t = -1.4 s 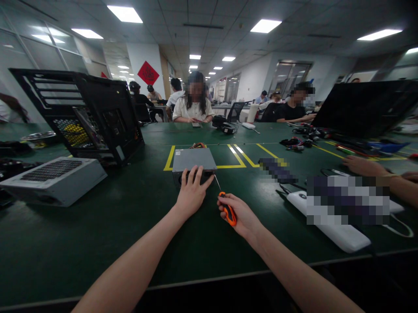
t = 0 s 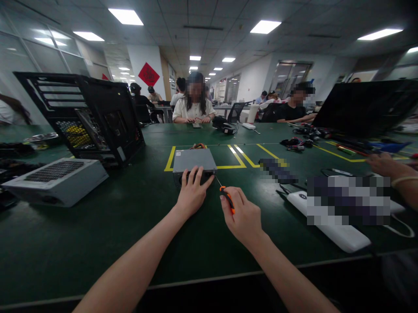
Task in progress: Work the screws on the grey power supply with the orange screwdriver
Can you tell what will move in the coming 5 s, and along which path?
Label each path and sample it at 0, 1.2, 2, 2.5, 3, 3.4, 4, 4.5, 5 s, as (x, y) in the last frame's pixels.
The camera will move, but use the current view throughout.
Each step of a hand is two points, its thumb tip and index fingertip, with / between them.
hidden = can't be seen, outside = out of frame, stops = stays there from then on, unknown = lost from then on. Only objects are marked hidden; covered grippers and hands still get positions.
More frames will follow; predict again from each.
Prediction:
orange and black screwdriver: (227, 197) (233, 193) (234, 193) (232, 193) (221, 199) (220, 199) (219, 199) (219, 202) (220, 203)
left hand: (205, 188)/(214, 176) (205, 188)/(215, 176) (205, 188)/(215, 176) (205, 188)/(214, 176) (207, 189)/(215, 177) (207, 189)/(215, 177) (199, 187)/(205, 182) (198, 184)/(205, 178) (198, 183)/(205, 177)
right hand: (224, 200)/(223, 192) (228, 193)/(233, 188) (230, 192)/(232, 188) (229, 195)/(231, 191) (220, 203)/(215, 198) (219, 202)/(213, 198) (218, 204)/(217, 200) (218, 206)/(214, 204) (221, 207)/(214, 206)

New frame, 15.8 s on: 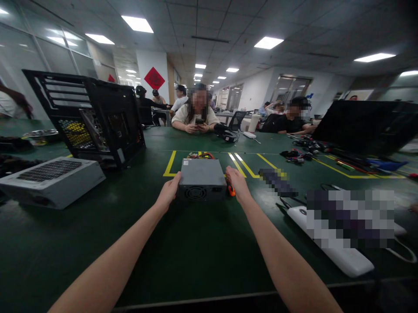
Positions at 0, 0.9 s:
orange and black screwdriver: (231, 187) (226, 174)
left hand: (180, 172)/(183, 181) (208, 201)/(214, 197)

